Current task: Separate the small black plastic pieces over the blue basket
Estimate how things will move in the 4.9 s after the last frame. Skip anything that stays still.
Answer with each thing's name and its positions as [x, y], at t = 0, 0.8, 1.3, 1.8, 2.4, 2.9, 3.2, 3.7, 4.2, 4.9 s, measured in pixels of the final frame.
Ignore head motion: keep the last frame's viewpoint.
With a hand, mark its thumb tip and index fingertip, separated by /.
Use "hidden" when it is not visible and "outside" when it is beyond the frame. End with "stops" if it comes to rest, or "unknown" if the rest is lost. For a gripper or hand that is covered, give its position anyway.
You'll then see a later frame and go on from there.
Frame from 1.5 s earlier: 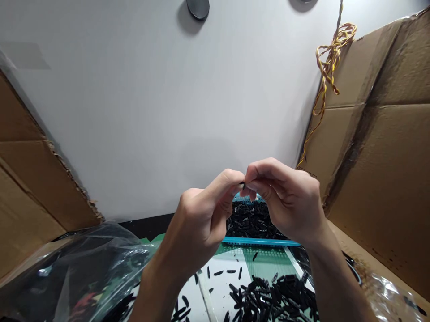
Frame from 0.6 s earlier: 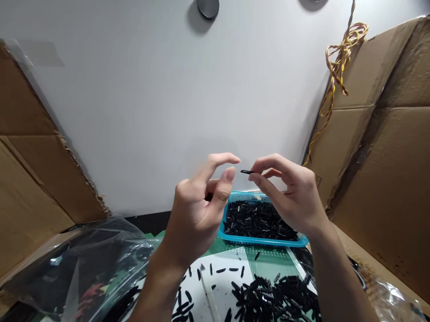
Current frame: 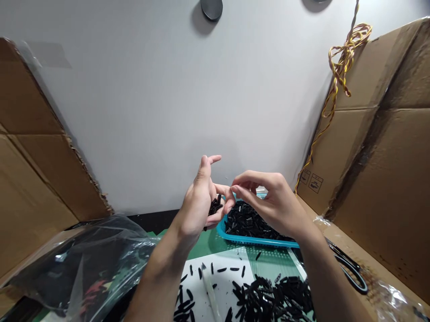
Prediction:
handful of small black plastic pieces: [215, 206] hidden hidden hidden hidden hidden [204, 208] hidden hidden hidden
left hand: [211, 154]/[224, 156] [240, 168]/[242, 188] [243, 180]/[243, 190] [241, 175]/[243, 191] [235, 176]/[234, 198] [237, 176]/[229, 200] [217, 159]/[229, 178] [227, 163]/[237, 174] [230, 160]/[236, 175] [243, 169]/[242, 196]
right hand: [233, 189]/[230, 196] [250, 171]/[254, 176] [246, 182]/[250, 181] [248, 181]/[252, 181] [244, 183]/[245, 187] [245, 181]/[245, 189] [249, 190]/[248, 192] [218, 216]/[217, 224] [219, 211]/[219, 211] [244, 176]/[253, 178]

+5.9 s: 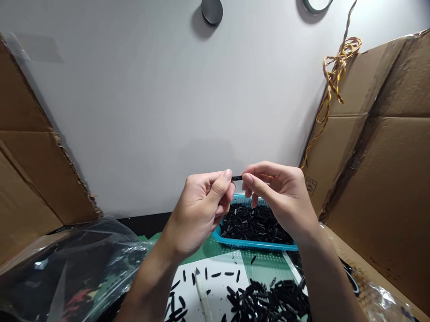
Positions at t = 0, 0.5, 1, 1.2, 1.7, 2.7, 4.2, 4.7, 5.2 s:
left hand: [237, 170]/[228, 206] [236, 172]/[234, 202] [238, 171]/[237, 194] [238, 170]/[234, 196] [224, 164]/[238, 192] [227, 163]/[242, 182] [231, 171]/[227, 182] [228, 167]/[228, 183] [233, 172]/[230, 187]
right hand: [238, 184]/[237, 180] [243, 177]/[248, 187] [242, 182]/[245, 186] [241, 183]/[244, 187] [259, 187]/[261, 193] [235, 213]/[234, 216] [237, 190]/[240, 180] [236, 190]/[240, 179] [238, 178]/[237, 176]

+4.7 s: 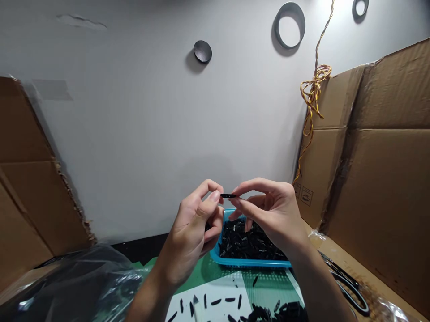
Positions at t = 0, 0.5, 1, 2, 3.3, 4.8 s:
left hand: [221, 188]/[223, 202] [227, 191]/[225, 205] [227, 189]/[227, 205] [215, 184]/[230, 191] [233, 190]/[235, 205] [195, 177]/[222, 171]
right hand: [230, 209]/[232, 198] [231, 198]/[230, 196] [235, 199]/[234, 196] [214, 223]/[217, 236] [241, 193]/[241, 197] [238, 219]/[230, 221]

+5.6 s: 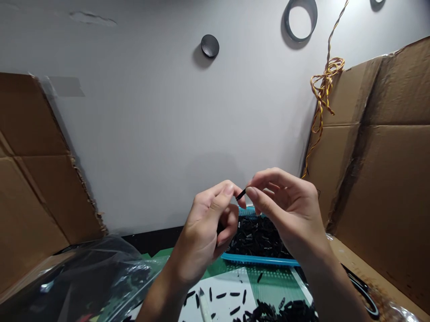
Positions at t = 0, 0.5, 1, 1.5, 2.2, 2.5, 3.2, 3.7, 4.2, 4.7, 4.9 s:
small black plastic piece: hidden hidden hidden hidden hidden hidden hidden [227, 200] [234, 191] stops
left hand: [234, 183]/[244, 208] [236, 182]/[238, 203] [238, 183]/[237, 197] [241, 186]/[240, 197] [239, 183]/[237, 189] [219, 176]/[233, 180] [227, 178]/[231, 186] [221, 178]/[228, 192] [233, 181]/[230, 204] [234, 182]/[234, 200] [235, 181]/[234, 206]
right hand: [243, 196]/[247, 193] [245, 194]/[247, 191] [244, 194]/[244, 190] [246, 190]/[247, 189] [249, 190]/[244, 188] [237, 197]/[229, 199] [225, 226]/[226, 238] [237, 192]/[233, 203] [239, 186]/[236, 196] [241, 189]/[236, 194] [240, 187]/[239, 201]

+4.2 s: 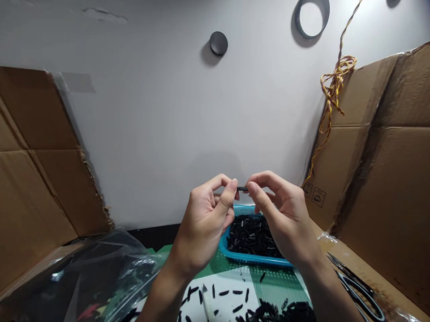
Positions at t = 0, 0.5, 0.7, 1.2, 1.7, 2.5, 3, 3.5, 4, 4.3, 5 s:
left hand: [241, 179]/[237, 202] [242, 180]/[241, 198] [243, 179]/[241, 203] [242, 178]/[240, 209] [245, 182]/[246, 209] [226, 172]/[240, 188] [185, 175]/[228, 164] [190, 168]/[228, 163] [204, 170]/[233, 168] [237, 177]/[245, 197] [245, 182]/[249, 210]
right hand: [247, 184]/[244, 194] [248, 186]/[243, 191] [248, 185]/[246, 199] [250, 184]/[249, 201] [251, 184]/[248, 203] [255, 189]/[269, 221] [229, 225]/[225, 231] [229, 220]/[226, 234] [231, 214]/[229, 229] [254, 188]/[255, 195] [248, 193]/[254, 196]

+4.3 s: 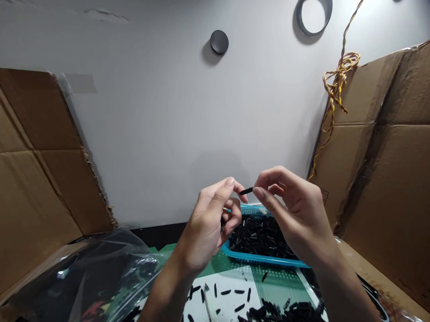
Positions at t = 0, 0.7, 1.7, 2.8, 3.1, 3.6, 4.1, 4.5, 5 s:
handful of small black plastic pieces: [224, 220] [226, 224] hidden hidden hidden [216, 224] hidden hidden hidden
left hand: [239, 176]/[246, 196] [246, 181]/[251, 210] [246, 185]/[249, 206] [243, 184]/[245, 220] [243, 183]/[246, 216] [215, 170]/[235, 178] [224, 174]/[233, 178] [232, 176]/[236, 192] [241, 183]/[238, 206]
right hand: [255, 187]/[256, 195] [250, 192]/[256, 195] [250, 194]/[256, 198] [248, 193]/[252, 199] [250, 192]/[255, 203] [246, 193]/[247, 200] [224, 226]/[229, 238] [243, 196]/[247, 205] [246, 194]/[252, 199]

